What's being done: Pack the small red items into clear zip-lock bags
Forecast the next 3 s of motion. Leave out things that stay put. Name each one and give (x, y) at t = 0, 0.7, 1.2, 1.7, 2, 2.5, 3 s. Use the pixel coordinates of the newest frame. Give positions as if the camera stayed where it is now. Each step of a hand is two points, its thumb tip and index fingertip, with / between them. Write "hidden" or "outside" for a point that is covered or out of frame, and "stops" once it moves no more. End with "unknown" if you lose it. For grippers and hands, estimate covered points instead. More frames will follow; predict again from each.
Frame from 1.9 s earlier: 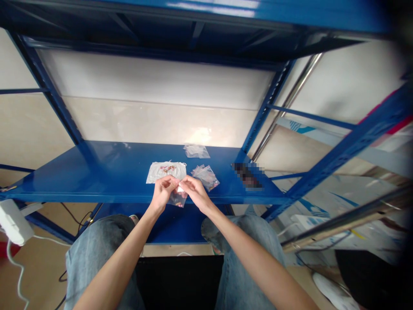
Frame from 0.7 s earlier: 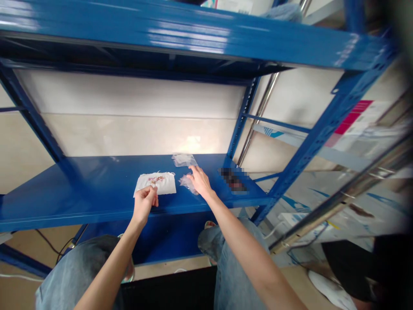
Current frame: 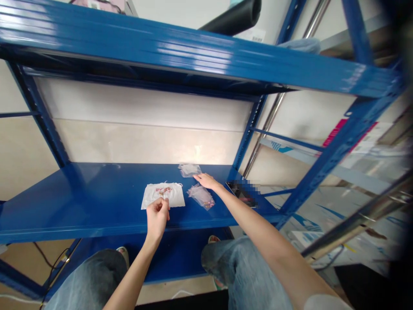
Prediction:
clear zip-lock bag: (190, 171) (174, 189) (171, 197) (178, 202) (182, 211) (181, 214) (178, 211)
left hand: (168, 198)/(168, 211) (167, 194)/(174, 196) (170, 197)/(170, 200) (177, 200)/(179, 204) (181, 205)/(181, 213) (180, 207)/(178, 215) (182, 208)/(179, 205)
right hand: (195, 176)/(195, 176) (189, 196)/(178, 191) (183, 211)/(172, 210) (188, 202)/(185, 189) (187, 202)/(181, 190) (187, 202)/(180, 192) (184, 203)/(181, 204)

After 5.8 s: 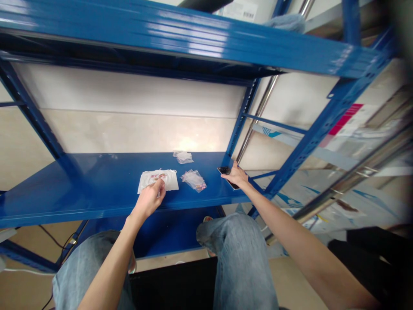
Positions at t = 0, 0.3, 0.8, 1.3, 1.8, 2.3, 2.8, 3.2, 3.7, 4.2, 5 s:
clear zip-lock bag: (159, 189) (147, 185) (146, 184) (154, 190) (153, 194) (151, 194) (152, 194) (153, 194) stops
left hand: (164, 189)/(165, 188) (150, 182)/(150, 180) (153, 181)/(151, 181) (157, 177)/(159, 179) (159, 180)/(161, 184) (159, 180)/(160, 185) (162, 182)/(162, 187) (160, 181)/(162, 183) (160, 181)/(160, 188) (163, 183)/(164, 189) (165, 182)/(166, 187)
right hand: (221, 174)/(236, 159) (215, 168)/(224, 156) (165, 176)/(163, 176) (164, 176)/(164, 178) (167, 173)/(166, 175) (164, 175)/(163, 177) (156, 171)/(154, 171) (162, 169)/(160, 171) (168, 173)/(166, 175) (167, 173)/(166, 174) (161, 172)/(159, 175)

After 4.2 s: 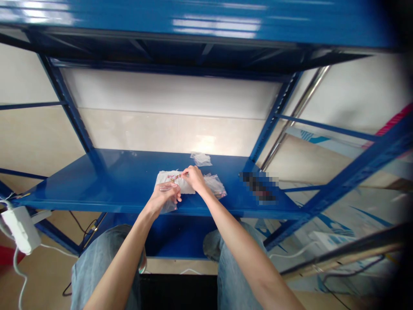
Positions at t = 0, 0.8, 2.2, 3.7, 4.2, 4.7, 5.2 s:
clear zip-lock bag: (168, 200) (169, 199) (170, 202) (184, 190) (185, 183) (189, 192) (188, 202)
left hand: (180, 186)/(180, 191) (182, 185)/(182, 190) (186, 192)/(186, 196) (194, 201)/(196, 196) (195, 196)/(193, 203) (197, 204)/(192, 213) (185, 184)/(183, 192)
right hand: (184, 174)/(182, 176) (178, 173)/(176, 176) (181, 183)/(181, 181) (190, 181)/(188, 186) (191, 184)/(193, 190) (195, 181)/(195, 188) (194, 187)/(193, 197)

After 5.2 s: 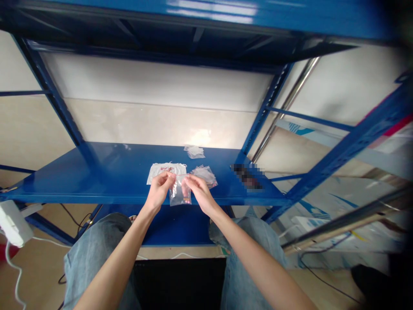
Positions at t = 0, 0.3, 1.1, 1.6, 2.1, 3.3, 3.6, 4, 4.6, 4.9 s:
clear zip-lock bag: (179, 190) (183, 187) (183, 192) (182, 197) (183, 193) (193, 195) (194, 193) (206, 173) stops
clear zip-lock bag: hidden hidden hidden hidden hidden hidden hidden hidden (194, 149) (195, 139)
left hand: (176, 174)/(175, 182) (175, 174)/(175, 178) (184, 179)/(182, 187) (185, 182)/(181, 190) (183, 181)/(178, 188) (189, 183)/(182, 192) (189, 184)/(178, 193) (187, 181)/(179, 192) (190, 183)/(182, 193) (183, 178)/(180, 191)
right hand: (184, 177)/(184, 186) (191, 172)/(187, 182) (185, 179)/(184, 184) (183, 182)/(184, 190) (188, 177)/(185, 189) (192, 178)/(193, 185) (191, 176)/(195, 184) (206, 161)/(208, 161) (191, 156)/(192, 153) (200, 148)/(194, 139)

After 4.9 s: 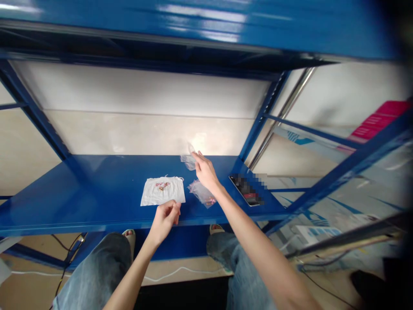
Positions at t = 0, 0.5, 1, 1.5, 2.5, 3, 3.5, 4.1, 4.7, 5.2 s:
clear zip-lock bag: (191, 153) (177, 206) hidden hidden hidden (159, 203) (156, 201) (151, 203) (148, 199) (150, 210)
left hand: (180, 202)/(177, 216) (176, 212)/(179, 193) (170, 208)/(174, 204) (176, 215)/(181, 214) (181, 210)/(185, 206) (161, 199)/(163, 198) (161, 199)/(163, 197) (159, 198)/(159, 198) (161, 197)/(160, 196) (158, 197)/(156, 197)
right hand: (197, 162)/(190, 153) (179, 209)/(175, 208) (173, 220)/(164, 220) (174, 224)/(165, 220) (169, 223)/(161, 209) (173, 216)/(159, 211) (171, 181)/(169, 179) (171, 180)/(168, 181) (150, 194)/(147, 195) (164, 182)/(163, 184)

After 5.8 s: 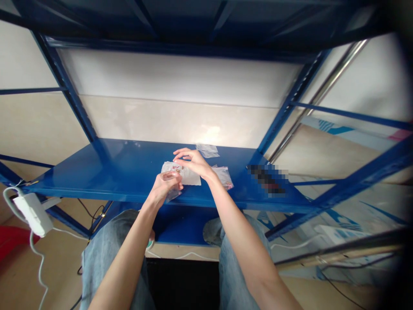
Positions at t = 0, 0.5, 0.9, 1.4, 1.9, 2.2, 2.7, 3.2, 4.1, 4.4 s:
clear zip-lock bag: (173, 188) (171, 188) (171, 188) (170, 188) (163, 205) (176, 204) (182, 204) (180, 201) (171, 190) (171, 192)
left hand: (183, 177)/(181, 178) (175, 171)/(176, 172) (174, 172)/(174, 173) (171, 171)/(171, 173) (180, 195)/(182, 197) (192, 195)/(194, 196) (199, 193)/(199, 197) (198, 193)/(198, 193) (181, 177)/(177, 175) (182, 179)/(178, 176)
right hand: (176, 162)/(173, 162) (181, 164)/(179, 166) (181, 164)/(176, 165) (181, 162)/(179, 164) (184, 173)/(182, 174) (188, 174)/(187, 175) (186, 184)/(186, 184) (192, 180)/(190, 178) (181, 167)/(182, 165) (182, 166)/(183, 166)

